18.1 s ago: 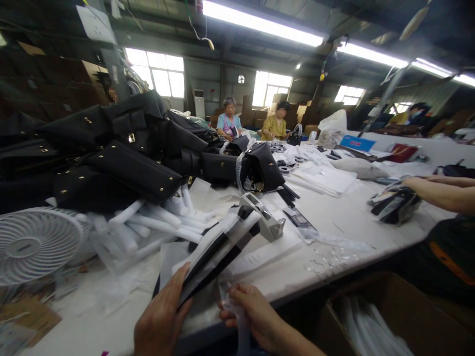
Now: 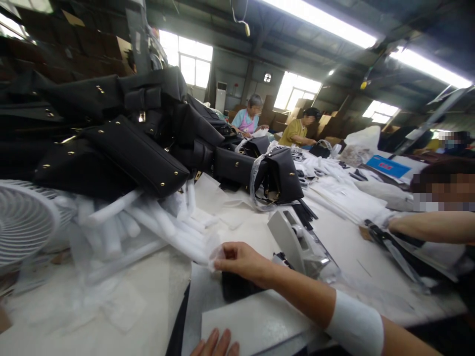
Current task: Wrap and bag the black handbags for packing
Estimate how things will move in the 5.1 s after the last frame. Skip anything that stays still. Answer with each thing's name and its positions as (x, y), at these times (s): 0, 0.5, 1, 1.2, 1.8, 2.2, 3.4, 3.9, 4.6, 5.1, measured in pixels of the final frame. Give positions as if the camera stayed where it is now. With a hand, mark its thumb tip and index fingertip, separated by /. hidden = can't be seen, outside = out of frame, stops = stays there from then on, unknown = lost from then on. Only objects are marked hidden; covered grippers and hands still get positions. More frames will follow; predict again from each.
black handbag with white padding sheets: hidden hidden (248, 315) (246, 318) (259, 340) (260, 342) (256, 321) (257, 319) (255, 320) (253, 322)
translucent white wrapping strip: (214, 254) (220, 277) (220, 337) (221, 339) outside (225, 340) (224, 318) (225, 320) (224, 331) outside
right hand: (213, 266)/(218, 264) (212, 287)/(214, 286) outside outside outside outside outside outside outside outside

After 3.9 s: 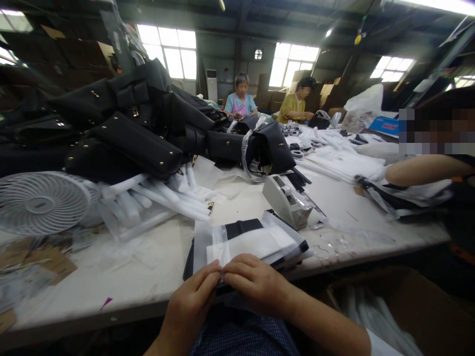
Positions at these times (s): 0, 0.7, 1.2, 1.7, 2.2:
translucent white wrapping strip: (220, 247) (220, 253) (231, 294) (231, 323) (220, 317)
left hand: (213, 283)/(222, 275) (215, 292)/(224, 283) (220, 298)/(226, 283) (210, 295)/(225, 281) (207, 296)/(225, 282)
right hand: (230, 287)/(222, 282) (239, 299)/(228, 296) (244, 317)/(240, 316) outside outside

